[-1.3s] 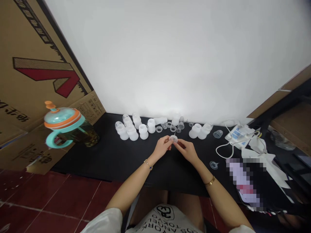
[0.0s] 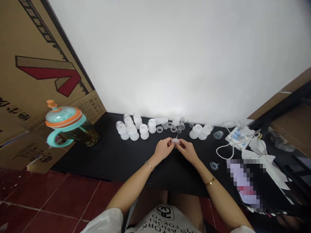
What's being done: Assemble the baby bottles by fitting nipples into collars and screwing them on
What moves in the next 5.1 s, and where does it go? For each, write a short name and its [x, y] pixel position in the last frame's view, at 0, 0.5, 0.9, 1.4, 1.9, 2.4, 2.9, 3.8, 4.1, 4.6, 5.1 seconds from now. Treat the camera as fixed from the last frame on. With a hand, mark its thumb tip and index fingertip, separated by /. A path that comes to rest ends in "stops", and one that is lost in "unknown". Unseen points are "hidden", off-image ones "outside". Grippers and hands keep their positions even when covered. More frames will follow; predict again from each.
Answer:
left hand: [174, 143]/[173, 145] [174, 142]/[172, 146] [174, 142]/[173, 146] [173, 144]/[172, 145] [174, 144]/[172, 146] [174, 144]/[172, 146] [174, 144]/[171, 146] [174, 143]/[175, 141] [173, 143]/[174, 141] stops

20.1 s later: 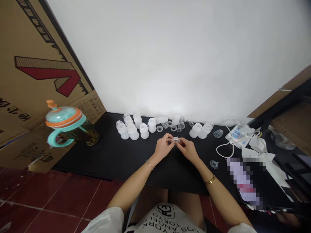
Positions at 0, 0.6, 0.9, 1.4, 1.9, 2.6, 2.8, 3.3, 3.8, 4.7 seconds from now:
right hand: [176, 142]/[176, 143] [176, 142]/[176, 143] [176, 142]/[176, 143] [176, 142]/[176, 143] [176, 142]/[176, 142] [176, 143]/[175, 142] [175, 143]/[175, 142] [175, 142]/[175, 142] [175, 143]/[176, 144] [178, 139]/[178, 137]

